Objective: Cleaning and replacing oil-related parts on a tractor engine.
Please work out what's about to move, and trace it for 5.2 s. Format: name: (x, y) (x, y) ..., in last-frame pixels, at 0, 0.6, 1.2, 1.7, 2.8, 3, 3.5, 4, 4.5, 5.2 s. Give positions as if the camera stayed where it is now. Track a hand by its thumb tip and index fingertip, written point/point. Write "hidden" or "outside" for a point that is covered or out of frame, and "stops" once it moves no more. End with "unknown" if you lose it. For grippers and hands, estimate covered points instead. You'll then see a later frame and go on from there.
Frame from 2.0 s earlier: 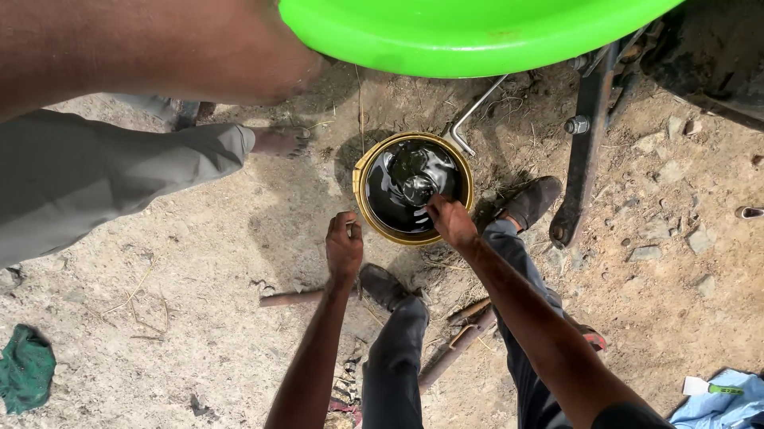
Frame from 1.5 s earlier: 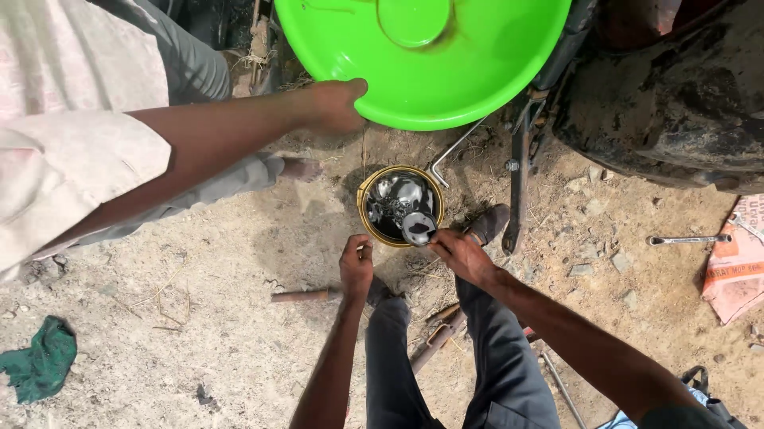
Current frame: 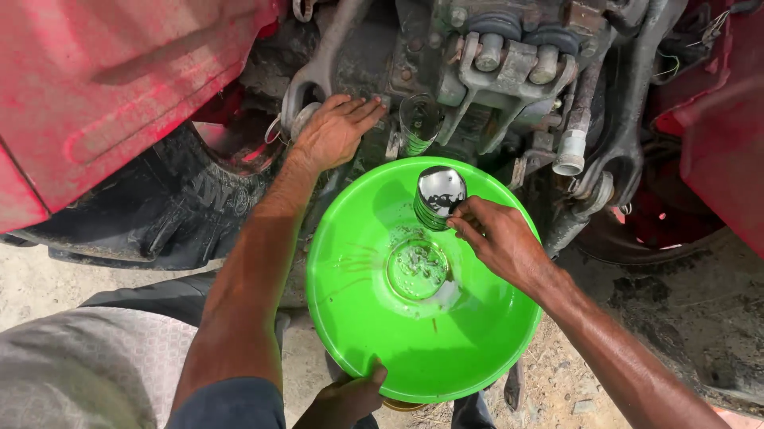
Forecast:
clear cut-off plastic bottle cup: (438, 197) (431, 165) (434, 165) (434, 164) (425, 173) (425, 170) (418, 161) (417, 156) (415, 165) (420, 280)
left hand: (356, 134)/(380, 105) (364, 150)/(381, 118) (363, 150)/(382, 117) (365, 154)/(382, 119) (365, 156)/(382, 119) (365, 154)/(383, 118) (366, 162)/(384, 124) stops
right hand: (452, 225)/(461, 220) (446, 176)/(454, 182) (450, 163)/(460, 174) (454, 157)/(461, 169) (451, 156)/(457, 173) (456, 154)/(454, 168) (458, 153)/(456, 168) (457, 159)/(452, 167) (446, 181)/(445, 187) (437, 306)/(441, 305)

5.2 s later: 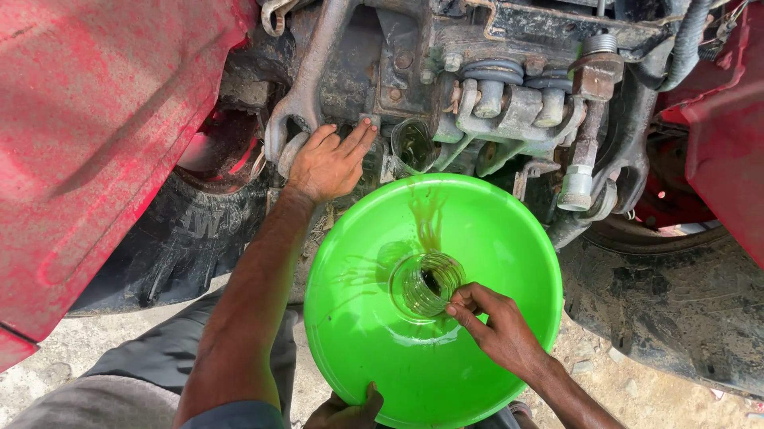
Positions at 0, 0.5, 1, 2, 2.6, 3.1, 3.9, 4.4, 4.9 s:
clear cut-off plastic bottle cup: (431, 284) (492, 401) (441, 386) hidden (410, 383) outside outside outside (507, 406)
green plastic basin: (432, 300) (432, 300) (432, 300) (432, 300) (432, 300) (432, 300) (432, 300) (442, 357) (480, 407)
left hand: (356, 157)/(372, 123) (339, 148)/(352, 127) (443, 408)/(421, 403) (394, 384)/(391, 375) (397, 398)/(390, 384) outside outside (433, 427)/(422, 395) (355, 403)/(382, 390)
right hand: (452, 311)/(456, 307) outside (443, 406)/(445, 403) (420, 348)/(418, 340) (424, 404)/(425, 400) outside outside outside outside/(533, 428)

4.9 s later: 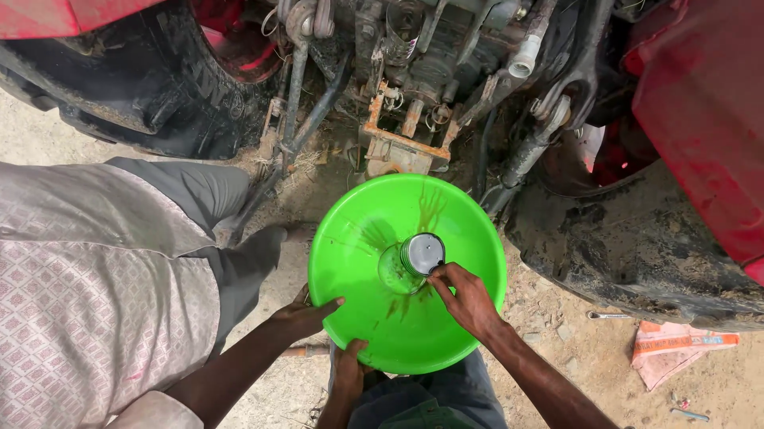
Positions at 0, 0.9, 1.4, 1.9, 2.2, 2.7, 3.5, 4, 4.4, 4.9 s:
clear cut-off plastic bottle cup: (421, 255) (384, 240) (385, 234) (384, 233) (386, 235) (392, 208) (437, 72) (426, 61) (430, 64) (433, 64)
green plastic basin: (406, 273) (358, 229) (372, 200) (371, 195) (370, 204) stops
left hand: (315, 288)/(338, 290) (354, 279)/(357, 281) (376, 241)/(375, 243) (373, 245)/(372, 246) (374, 259)/(376, 259) (345, 243)/(348, 238) (382, 43)/(371, 4) (384, 46)/(374, 10) (385, 45)/(375, 23) (386, 43)/(373, 41)
right hand: (433, 281)/(437, 276) (395, 257)/(397, 252) (393, 249)/(396, 246) (393, 248)/(396, 246) (394, 250)/(397, 247) (402, 226)/(405, 223) (449, 89)/(453, 92) (439, 72)/(442, 78) (446, 69)/(448, 76) (455, 60)/(453, 69)

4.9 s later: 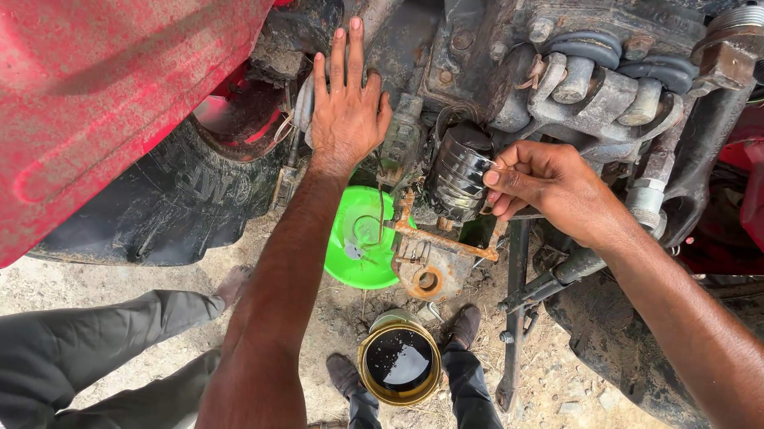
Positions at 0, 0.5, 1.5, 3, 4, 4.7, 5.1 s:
clear cut-off plastic bottle cup: (461, 172) (466, 173) (456, 164) (448, 145) (444, 151) (418, 375) (391, 369)
left hand: (383, 91)/(363, 85) (382, 94)/(364, 91) (380, 94)/(365, 88) (379, 101)/(366, 95) (383, 101)/(369, 96) (389, 116)/(377, 97) unknown
right hand: (498, 176)/(491, 183) (502, 174)/(497, 181) (496, 163)/(490, 178) (494, 168)/(482, 175) (472, 189)/(471, 187) (417, 412)/(422, 407) (386, 386)/(389, 384)

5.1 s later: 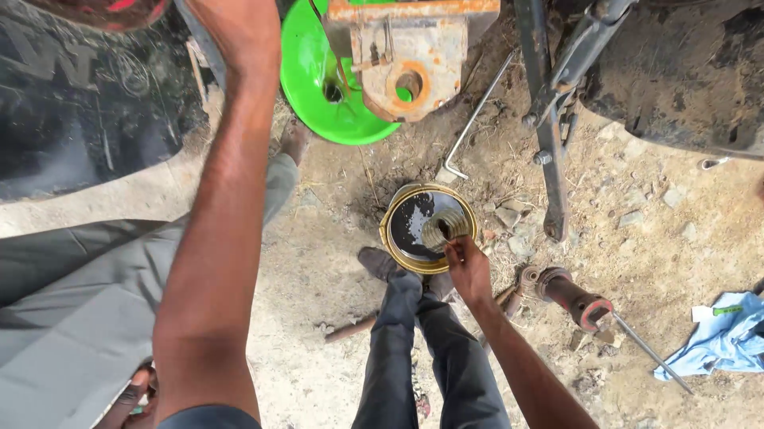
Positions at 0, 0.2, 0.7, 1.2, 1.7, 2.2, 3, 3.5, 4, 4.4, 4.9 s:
clear cut-off plastic bottle cup: (444, 230) (432, 228) (426, 220) (424, 211) (446, 224) (418, 254) (422, 279) (414, 248) (387, 96) outside outside
right hand: (447, 248)/(450, 246) (434, 235)/(436, 235) (425, 220)/(425, 220) (433, 228)/(436, 228) (456, 252)/(459, 245) (423, 287)/(430, 283) (416, 308)/(423, 304) (422, 281)/(428, 275) (402, 165)/(417, 149) outside outside

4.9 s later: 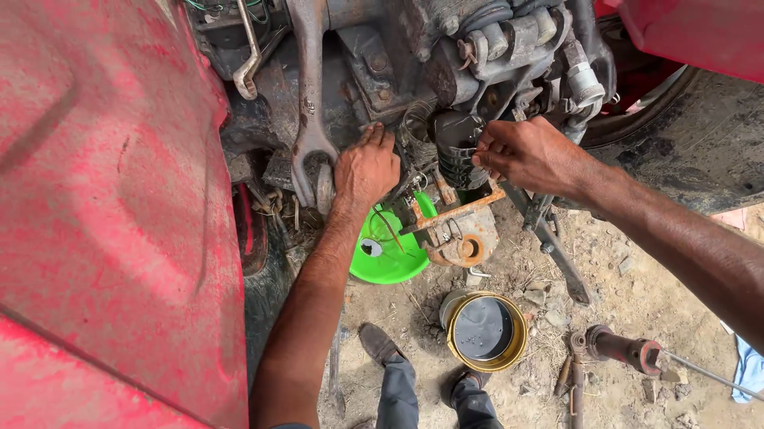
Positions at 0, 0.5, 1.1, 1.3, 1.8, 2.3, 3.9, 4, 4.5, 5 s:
clear cut-off plastic bottle cup: (460, 149) (462, 152) (458, 163) (456, 166) (450, 159) (436, 145) (539, 301) (513, 327) (456, 348) (460, 329)
left hand: (390, 151)/(385, 130) (389, 149)/(383, 128) (386, 151)/(382, 131) (387, 153)/(382, 130) (389, 156)/(382, 131) (386, 156)/(381, 131) (383, 209)/(397, 188) (413, 277)/(424, 263) (457, 344)/(461, 335) (450, 338)/(453, 333)
right hand: (480, 152)/(488, 157) (474, 143)/(486, 153) (470, 148)/(486, 162) (469, 148)/(488, 165) (474, 128)/(486, 150) (471, 118)/(479, 138) (543, 324)/(544, 323) (517, 343)/(517, 342) (460, 349)/(459, 350) (464, 343)/(461, 343)

